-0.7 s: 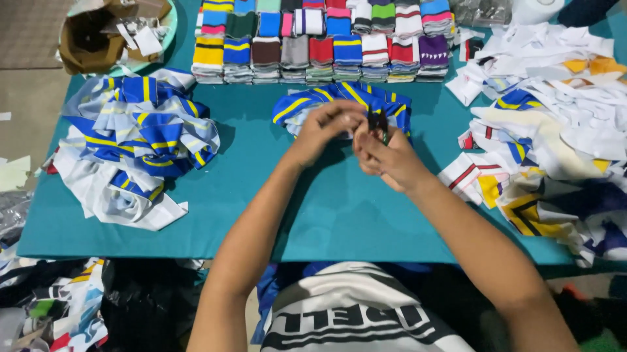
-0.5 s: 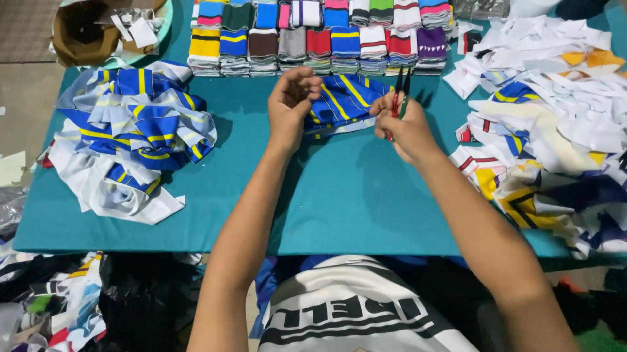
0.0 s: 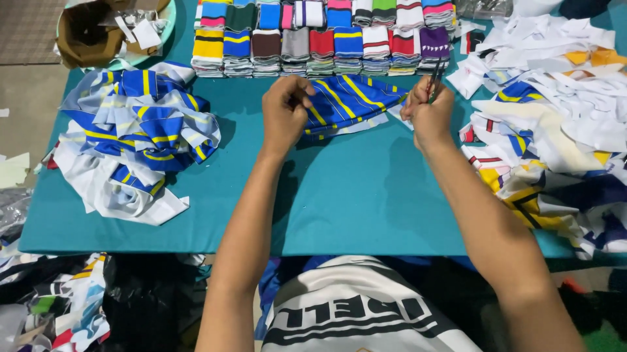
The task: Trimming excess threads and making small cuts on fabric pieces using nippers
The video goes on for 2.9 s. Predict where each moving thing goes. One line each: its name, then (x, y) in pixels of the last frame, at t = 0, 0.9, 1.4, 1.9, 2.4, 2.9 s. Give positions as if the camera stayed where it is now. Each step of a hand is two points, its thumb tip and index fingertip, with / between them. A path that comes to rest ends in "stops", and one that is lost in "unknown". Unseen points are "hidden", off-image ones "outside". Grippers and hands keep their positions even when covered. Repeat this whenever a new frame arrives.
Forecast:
red and black thread nippers: (433, 84) (441, 77) (428, 85) (426, 87) (411, 99) (428, 91)
blue fabric piece with yellow stripes: (350, 103) (370, 95) (361, 109) (363, 108) (359, 110) (357, 104)
left hand: (295, 106)/(312, 94) (339, 128)/(338, 105) (322, 87)/(316, 89) (337, 106)/(331, 106) (335, 98)/(340, 101) (310, 110)/(313, 87)
right hand: (401, 111)/(425, 103) (438, 81)/(438, 69) (416, 89)/(425, 70) (412, 90)/(419, 79) (401, 88)/(393, 89) (423, 94)/(416, 77)

